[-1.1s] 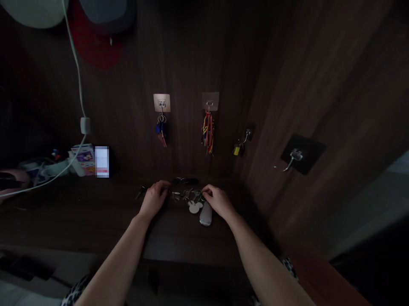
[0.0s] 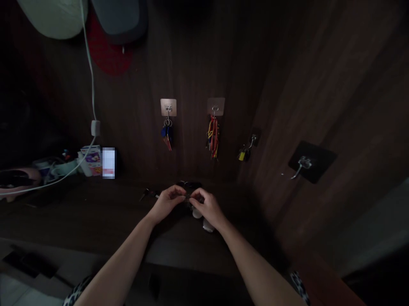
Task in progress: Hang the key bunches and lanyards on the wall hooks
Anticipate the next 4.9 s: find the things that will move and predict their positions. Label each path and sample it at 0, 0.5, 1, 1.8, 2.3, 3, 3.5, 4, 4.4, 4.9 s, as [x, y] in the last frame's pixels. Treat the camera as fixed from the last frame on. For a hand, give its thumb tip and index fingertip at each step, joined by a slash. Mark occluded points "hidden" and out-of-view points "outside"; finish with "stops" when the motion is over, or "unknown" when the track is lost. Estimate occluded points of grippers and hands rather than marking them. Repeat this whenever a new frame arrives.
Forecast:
small key bunch on a metal ring: hidden [193, 198] [188, 198] [192, 193] [214, 179] [241, 150] [246, 150] stops
left hand: [186, 197]/[185, 195] [188, 199]/[189, 197] [186, 195]/[186, 198] [178, 187]/[180, 189] [180, 196]/[182, 197] [180, 195]/[182, 196] [180, 195]/[182, 197] [180, 195]/[182, 197] [179, 196]/[181, 197] [188, 203]/[194, 197]
right hand: [191, 199]/[190, 199] [197, 193]/[195, 194] [193, 194]/[191, 195] [196, 190]/[197, 190] [219, 179]/[219, 179] [240, 150]/[242, 150] [241, 156]/[243, 155] [231, 171]/[234, 171] [218, 185]/[223, 185] [213, 194]/[213, 193]

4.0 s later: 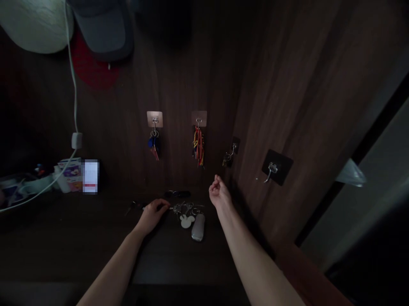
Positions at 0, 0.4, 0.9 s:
left hand: [168, 205]/[170, 207] [167, 206]/[169, 207] [176, 213]/[182, 206]
right hand: [216, 178]/[219, 178] [205, 193]/[209, 192] [201, 202]/[200, 201]

